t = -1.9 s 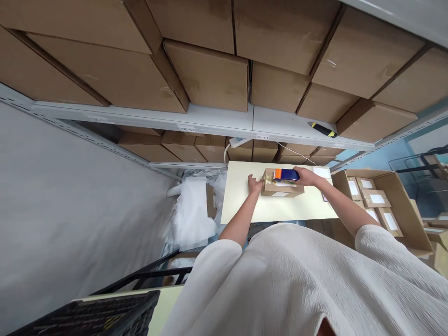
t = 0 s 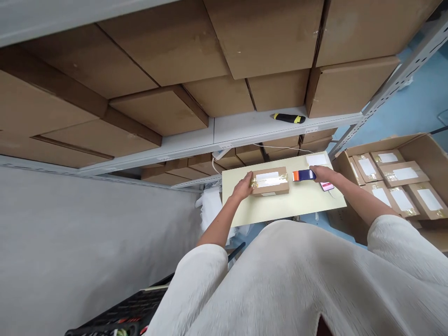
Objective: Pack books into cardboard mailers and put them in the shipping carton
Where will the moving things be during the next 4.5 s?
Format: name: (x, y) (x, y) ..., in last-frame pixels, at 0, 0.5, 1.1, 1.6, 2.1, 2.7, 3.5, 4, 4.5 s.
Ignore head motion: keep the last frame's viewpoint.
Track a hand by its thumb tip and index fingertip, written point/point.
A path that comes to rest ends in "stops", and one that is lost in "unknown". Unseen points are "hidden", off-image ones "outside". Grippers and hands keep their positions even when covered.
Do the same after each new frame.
left hand: (255, 189)/(251, 172) (254, 189)/(253, 172) (254, 189)/(253, 173) (254, 189)/(254, 175) (253, 189)/(256, 176) (282, 174)/(285, 164) (307, 167)/(308, 161) (311, 166)/(313, 160) (319, 159)/(318, 152)
right hand: (316, 180)/(311, 175) (308, 181)/(303, 173) (301, 178)/(305, 177) (304, 188)/(307, 185) (306, 189)/(308, 185) (329, 176)/(328, 177) (323, 163)/(325, 157) (326, 158)/(324, 154) (321, 155)/(321, 153)

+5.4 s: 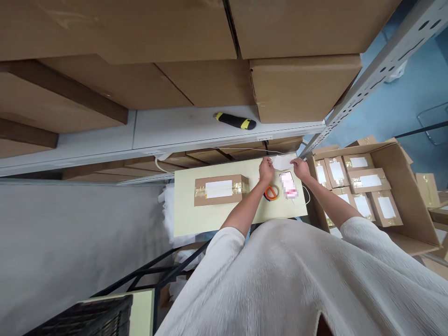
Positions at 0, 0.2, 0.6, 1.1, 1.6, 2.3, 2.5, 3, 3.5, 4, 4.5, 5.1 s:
small cardboard mailer box: (221, 189) (221, 189) (221, 189) (221, 189) (221, 189) (221, 189) (221, 189) (221, 189) (221, 189) (221, 189) (218, 196) (289, 195)
white shipping label: (281, 162) (276, 162) (262, 163) (255, 172) (223, 185) (221, 189) (223, 190) (221, 191) (219, 193) (219, 193) (217, 195) (289, 196)
left hand: (270, 167)/(272, 161) (262, 168)/(262, 163) (254, 168)/(250, 162) (242, 171)/(237, 161) (206, 184)/(203, 177) (205, 191)/(200, 179) (207, 191)/(203, 178) (207, 193)/(208, 182) (216, 208)/(219, 190) (214, 206)/(209, 188) (208, 206)/(200, 191) (272, 202)/(269, 185)
right hand: (294, 164)/(289, 164) (298, 166)/(293, 164) (295, 170)/(292, 167) (259, 181)/(260, 170) (228, 187)/(235, 184) (231, 188)/(232, 180) (233, 188)/(233, 180) (234, 188)/(232, 180) (219, 207)/(220, 189) (226, 204)/(234, 185) (228, 206)/(239, 188) (300, 209)/(314, 195)

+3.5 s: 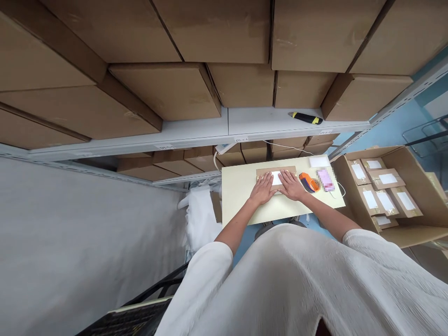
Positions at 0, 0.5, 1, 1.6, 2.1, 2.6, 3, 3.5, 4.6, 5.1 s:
small cardboard mailer box: (277, 179) (277, 179) (279, 179) (348, 170) (394, 181) (395, 180) (377, 171) (365, 164) (363, 169) (363, 169)
white shipping label: (277, 177) (277, 178) (280, 177) (349, 169) (395, 181) (397, 180) (378, 171) (366, 163) (363, 168) (363, 168)
left hand: (276, 190)/(276, 176) (273, 189)/(266, 174) (271, 186)/(264, 174) (334, 177)/(332, 162) (374, 185)/(376, 173) (377, 182)/(379, 175) (361, 175)/(364, 167) (353, 165)/(356, 158) (358, 182)/(359, 176) (340, 189)/(339, 180)
right hand: (277, 189)/(276, 175) (282, 188)/(287, 172) (289, 186)/(295, 173) (356, 181)/(366, 170) (399, 194)/(407, 187) (400, 191)/(406, 186) (382, 181)/(388, 177) (372, 173)/(379, 171) (369, 185)/(366, 180) (350, 184)/(344, 180)

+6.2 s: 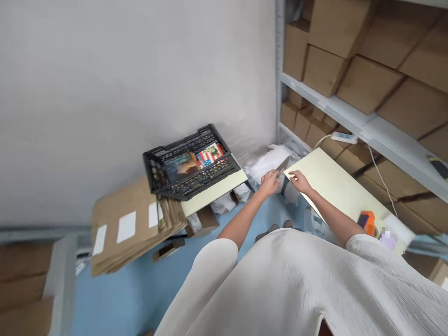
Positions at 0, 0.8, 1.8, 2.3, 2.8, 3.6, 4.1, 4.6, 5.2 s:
book with American flag cover: (210, 155) (210, 155) (208, 160) (205, 161) (198, 144) (290, 155) (311, 180) stops
left hand: (277, 181)/(280, 171) (198, 169)/(199, 160) (205, 167)/(207, 162) (198, 167)/(203, 160) (194, 156)/(192, 147) (278, 158)/(281, 152) (303, 178)/(307, 174) (305, 175)/(311, 173) (308, 176)/(316, 171)
right hand: (291, 177)/(287, 174) (211, 159)/(207, 158) (213, 159)/(214, 157) (211, 158)/(210, 155) (198, 140)/(202, 137) (298, 157)/(298, 155) (318, 185)/(317, 182) (313, 184)/(314, 181) (302, 189)/(314, 184)

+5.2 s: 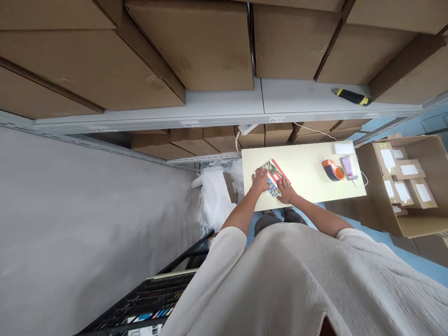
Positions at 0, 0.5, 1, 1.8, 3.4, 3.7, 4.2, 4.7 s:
left hand: (269, 184)/(268, 169) (271, 190)/(269, 179) (275, 177)/(274, 166) (278, 183)/(273, 177) (258, 178)/(255, 176) (265, 185)/(260, 180) (274, 187)/(270, 180) (263, 180)/(259, 175)
right hand: (277, 197)/(278, 180) (282, 183)/(279, 169) (287, 191)/(282, 181) (285, 175)/(287, 168) (272, 178)/(274, 172) (273, 182)/(277, 176) (279, 174)/(283, 175) (271, 178)/(271, 179)

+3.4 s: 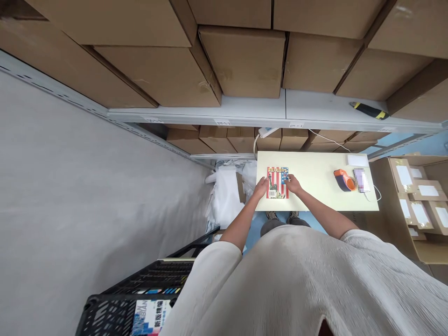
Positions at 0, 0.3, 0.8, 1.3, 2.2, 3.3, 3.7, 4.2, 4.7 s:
book with American flag cover: (278, 183) (278, 182) (286, 181) (279, 176) (272, 171) (268, 166) stops
left hand: (271, 178)/(267, 177) (276, 186)/(271, 182) (284, 189)/(281, 182) (275, 181)/(271, 176) (269, 195)/(269, 183) (271, 190)/(271, 179) (294, 197)/(294, 187) (308, 209)/(306, 200) (286, 249)/(280, 238)
right hand: (284, 180)/(286, 175) (284, 184)/(289, 179) (291, 177)/(294, 178) (283, 180)/(283, 181) (278, 191)/(278, 180) (289, 192)/(289, 181) (320, 194)/(318, 186) (332, 202)/(327, 196) (298, 219)/(292, 212)

